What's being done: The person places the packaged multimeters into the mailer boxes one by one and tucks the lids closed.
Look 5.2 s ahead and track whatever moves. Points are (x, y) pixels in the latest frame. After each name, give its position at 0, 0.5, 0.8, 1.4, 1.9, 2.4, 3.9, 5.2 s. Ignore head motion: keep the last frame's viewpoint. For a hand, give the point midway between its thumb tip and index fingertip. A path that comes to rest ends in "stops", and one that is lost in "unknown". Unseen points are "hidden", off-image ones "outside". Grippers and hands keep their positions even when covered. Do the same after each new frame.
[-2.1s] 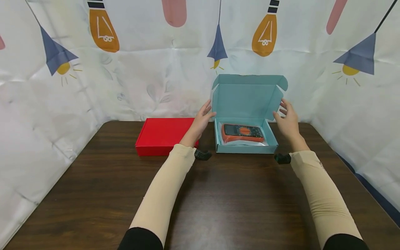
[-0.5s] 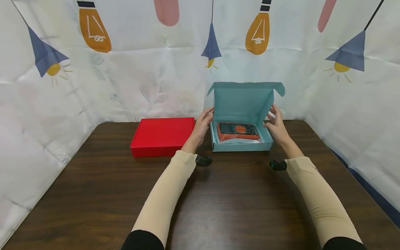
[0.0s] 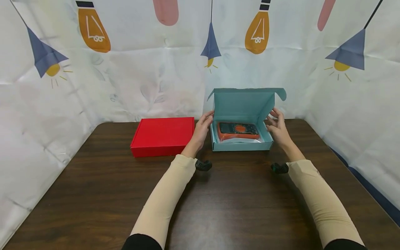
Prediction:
light blue mailer box: (242, 121) (243, 123) (243, 124) (243, 126) (243, 127) (243, 128) (242, 132) (242, 134)
left hand: (207, 114) (207, 117) (207, 119) (207, 122) (207, 121) (207, 119) (206, 118) (212, 132)
right hand: (266, 116) (268, 121) (268, 122) (269, 125) (271, 122) (273, 122) (277, 115) (267, 131)

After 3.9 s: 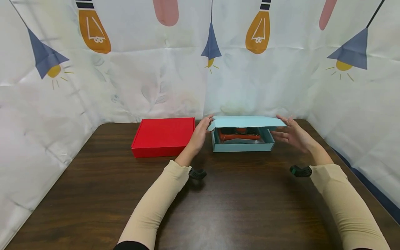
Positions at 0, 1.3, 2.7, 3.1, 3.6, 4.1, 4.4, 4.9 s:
left hand: (206, 118) (213, 132) (216, 139) (219, 139) (221, 138) unknown
right hand: (278, 116) (268, 132) (262, 138) (259, 139) (258, 140) (258, 142) (257, 142) (253, 141)

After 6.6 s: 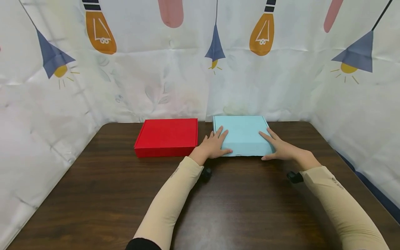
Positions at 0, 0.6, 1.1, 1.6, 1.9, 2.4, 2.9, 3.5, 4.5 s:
right hand: (256, 145) (268, 148) (268, 151) (270, 151) (270, 150) (269, 148) stops

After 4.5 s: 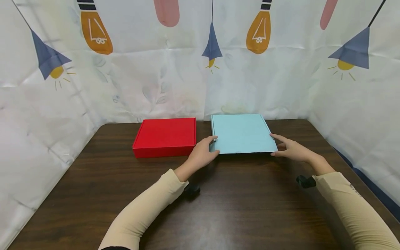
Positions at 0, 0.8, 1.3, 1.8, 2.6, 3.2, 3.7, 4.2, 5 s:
right hand: (267, 144) (266, 144) (266, 143) (267, 143) (263, 141) (261, 140) (259, 139) stops

